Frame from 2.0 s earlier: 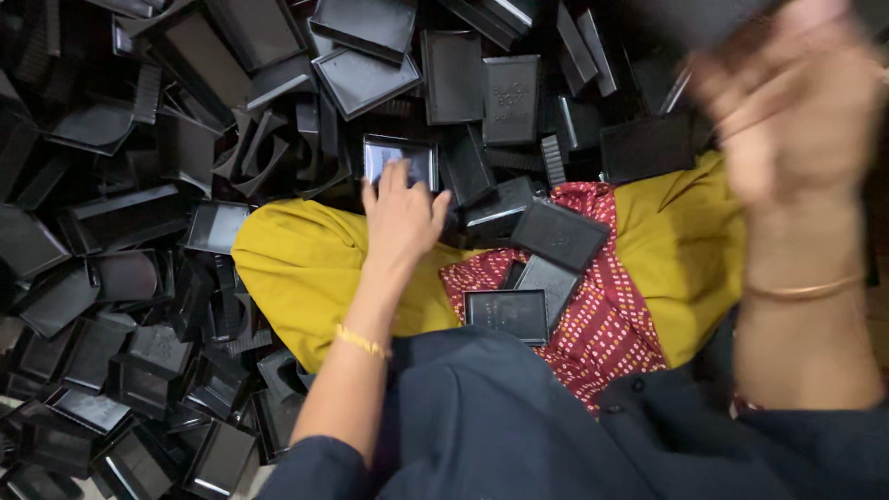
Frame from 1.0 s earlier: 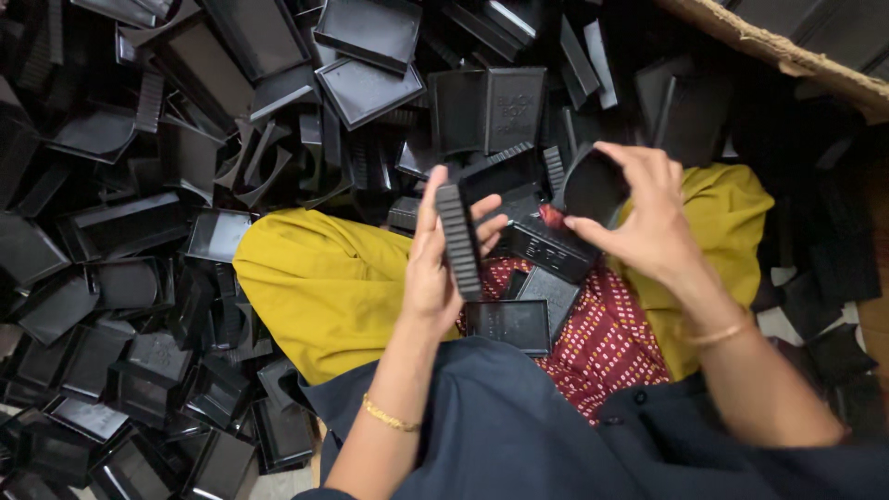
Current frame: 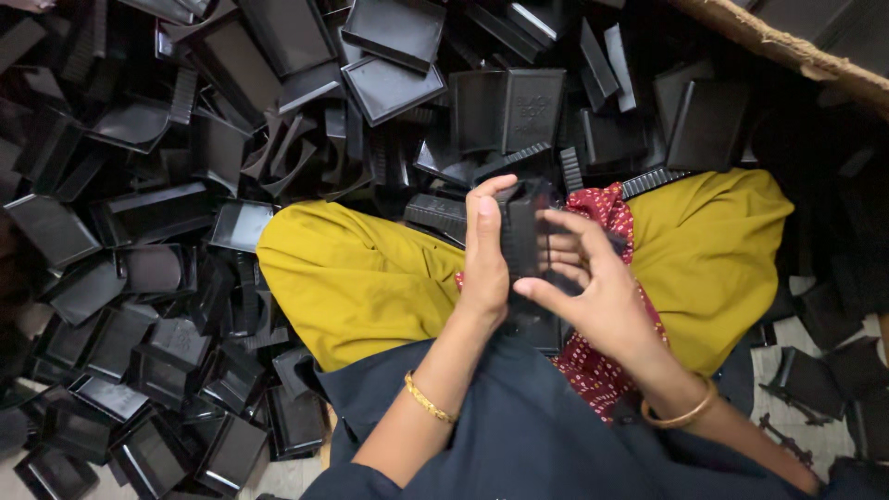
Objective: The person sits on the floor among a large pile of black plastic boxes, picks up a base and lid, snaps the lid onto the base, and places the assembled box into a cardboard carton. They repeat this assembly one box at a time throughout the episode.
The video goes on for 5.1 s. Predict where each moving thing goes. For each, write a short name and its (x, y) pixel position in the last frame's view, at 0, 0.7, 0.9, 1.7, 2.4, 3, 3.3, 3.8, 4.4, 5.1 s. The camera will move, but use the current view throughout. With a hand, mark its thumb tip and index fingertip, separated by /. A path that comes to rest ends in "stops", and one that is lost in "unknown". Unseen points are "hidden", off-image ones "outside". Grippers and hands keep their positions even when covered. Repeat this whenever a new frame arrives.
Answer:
black plastic box base: (511, 236) (505, 271) (598, 81) hidden hidden hidden hidden hidden hidden hidden
black plastic box lid: (529, 231) (511, 263) (605, 78) hidden hidden hidden hidden hidden hidden hidden
black plastic box base: hidden hidden hidden hidden (458, 280) (505, 260) (516, 261) (525, 289) hidden hidden
black plastic box lid: hidden hidden hidden hidden (518, 123) (536, 256) (540, 254) (535, 276) hidden hidden
black plastic box base: hidden hidden hidden hidden (438, 224) (438, 224) (438, 224) (438, 224) (458, 227) (497, 258)
black plastic box lid: (580, 237) (580, 237) (580, 237) (580, 237) (580, 237) (580, 237) (580, 237) (580, 237) (580, 237) (531, 259)
left hand: (478, 202)/(508, 181) (479, 202)/(468, 231) (447, 170)/(417, 151) (459, 222)/(455, 204) (476, 324)/(490, 274) (475, 219)/(529, 213) (483, 220)/(524, 202) (489, 218)/(482, 240) (443, 223)/(421, 190) (455, 206)/(497, 199)
right hand: (524, 287)/(548, 214) (514, 299)/(527, 265) (646, 148)/(655, 130) (597, 114)/(597, 90) (518, 153)/(526, 111) (526, 287)/(562, 201) (534, 297)/(556, 223) (535, 308)/(528, 285) (669, 190)/(665, 158) (538, 291)/(550, 242)

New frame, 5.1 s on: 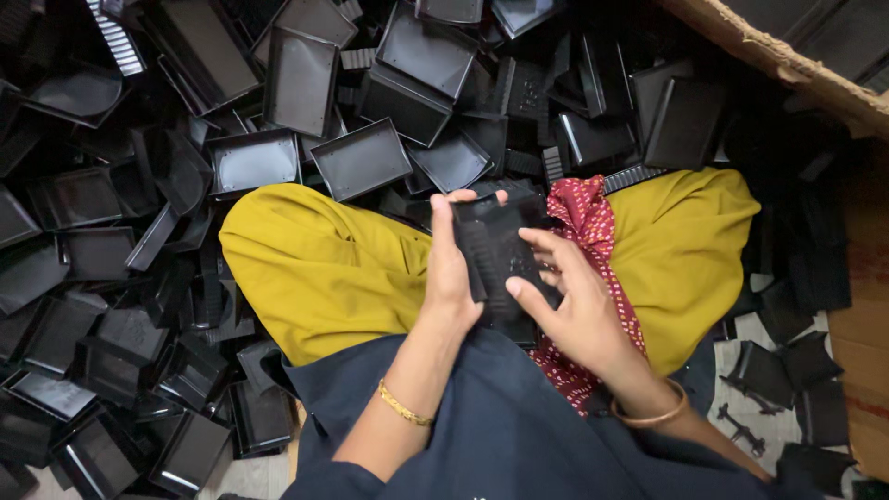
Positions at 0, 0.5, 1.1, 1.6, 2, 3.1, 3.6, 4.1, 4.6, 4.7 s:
black plastic box base: (476, 250) (490, 251) (496, 266) (499, 257) hidden hidden hidden hidden hidden hidden
black plastic box base: hidden hidden hidden hidden (498, 233) (470, 245) (479, 270) hidden hidden hidden
black plastic box lid: (502, 197) (502, 197) (502, 197) (502, 197) (502, 197) (489, 238) (485, 260) hidden hidden hidden
black plastic box base: (451, 160) (451, 160) (451, 160) (451, 160) (451, 160) (451, 160) (451, 160) (451, 160) (438, 195) (432, 226)
black plastic box lid: hidden hidden hidden hidden hidden (511, 205) (511, 205) (511, 205) (510, 244) (538, 244)
left hand: (433, 197)/(476, 190) (461, 208)/(497, 185) (435, 195)/(451, 218) (429, 197)/(451, 214) (517, 260)/(504, 226) (423, 206)/(466, 180) (425, 204)/(433, 227) (472, 227)/(460, 217) (384, 184)/(394, 162) (376, 183)/(414, 175)
right hand: (515, 284)/(528, 235) (511, 291)/(520, 228) (513, 296)/(530, 275) (527, 268)/(546, 247) (517, 170)/(554, 163) (490, 295)/(501, 228) (500, 308)/(506, 280) (614, 146)/(601, 139) (535, 267)/(529, 230) (544, 257)/(553, 222)

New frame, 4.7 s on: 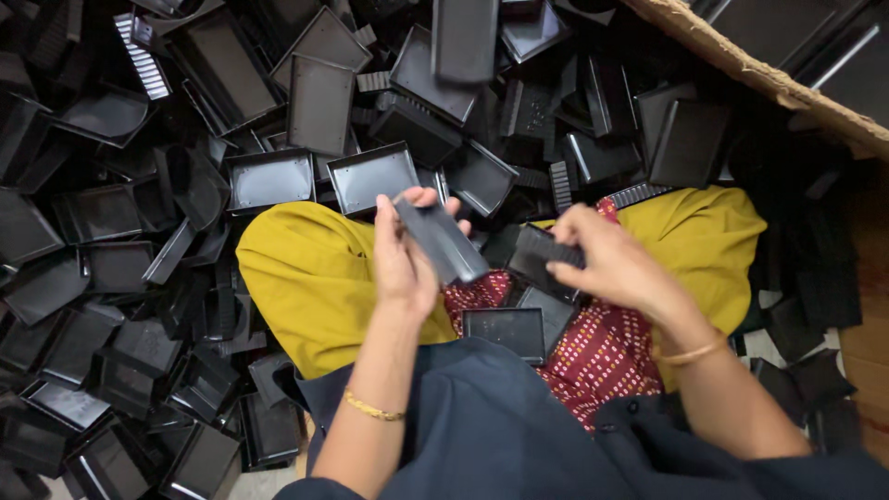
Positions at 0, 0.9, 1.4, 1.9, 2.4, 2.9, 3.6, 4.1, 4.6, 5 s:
black plastic box base: (440, 242) (475, 257) (496, 266) (496, 280) hidden hidden hidden hidden hidden hidden
black plastic box lid: (545, 260) (505, 266) (517, 263) (503, 268) hidden hidden hidden hidden hidden hidden
black plastic box base: (479, 178) (479, 178) (479, 178) (479, 178) (486, 183) (465, 191) (504, 262) (519, 293) (701, 79) hidden
black plastic box lid: hidden hidden hidden (519, 236) (519, 236) (519, 245) (523, 259) (530, 283) (708, 74) hidden
black plastic box base: hidden (528, 126) (528, 126) (528, 126) (528, 126) (528, 126) (528, 126) (528, 126) (528, 126) (525, 179)
left hand: (386, 199)/(422, 191) (438, 211)/(469, 190) (467, 215)/(494, 194) (456, 209)/(452, 235) (502, 223)/(486, 180) (437, 202)/(437, 173) (485, 215)/(515, 194) (482, 204)/(499, 226) (475, 184)/(463, 183) (516, 173)/(505, 144)
right hand: (551, 272)/(560, 238) (505, 295)/(513, 241) (510, 293)/(519, 237) (516, 298)/(512, 273) (788, 95)/(740, 75) (516, 275)/(538, 204) (527, 262)/(532, 215) (526, 266)/(505, 279) (711, 91)/(658, 90) (511, 326)/(505, 294)

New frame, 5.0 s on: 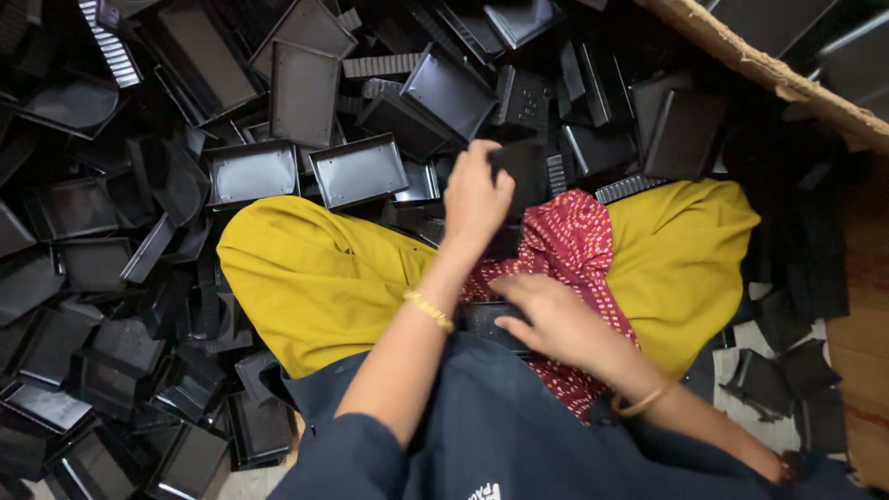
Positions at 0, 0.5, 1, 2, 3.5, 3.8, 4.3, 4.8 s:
black plastic box base: (517, 174) (479, 255) (484, 260) hidden hidden hidden hidden hidden
black plastic box lid: (489, 324) (519, 240) (504, 249) hidden hidden hidden hidden hidden
black plastic box base: (358, 169) (358, 169) (358, 169) (406, 191) (478, 271) hidden hidden hidden
black plastic box lid: (533, 313) (533, 313) (533, 313) (533, 313) (486, 265) hidden hidden hidden
black plastic box base: hidden hidden hidden hidden hidden (431, 221) (461, 212) (467, 255)
black plastic box lid: (491, 240) (491, 240) (491, 240) (491, 240) (491, 240) (491, 240) (540, 220) (494, 245)
left hand: (508, 165)/(496, 134) (440, 202)/(472, 192) (457, 207)/(489, 186) (399, 158)/(400, 152) (424, 192)/(444, 221) (465, 255)/(467, 219) (426, 202)/(437, 179) (423, 199)/(480, 192)
right hand: (503, 320)/(497, 288) (514, 275)/(532, 231) (503, 283)/(511, 224) (539, 325)/(491, 262) (491, 306)/(508, 280) (723, 92)/(670, 91) (548, 241)/(548, 213) (495, 291)/(519, 221)

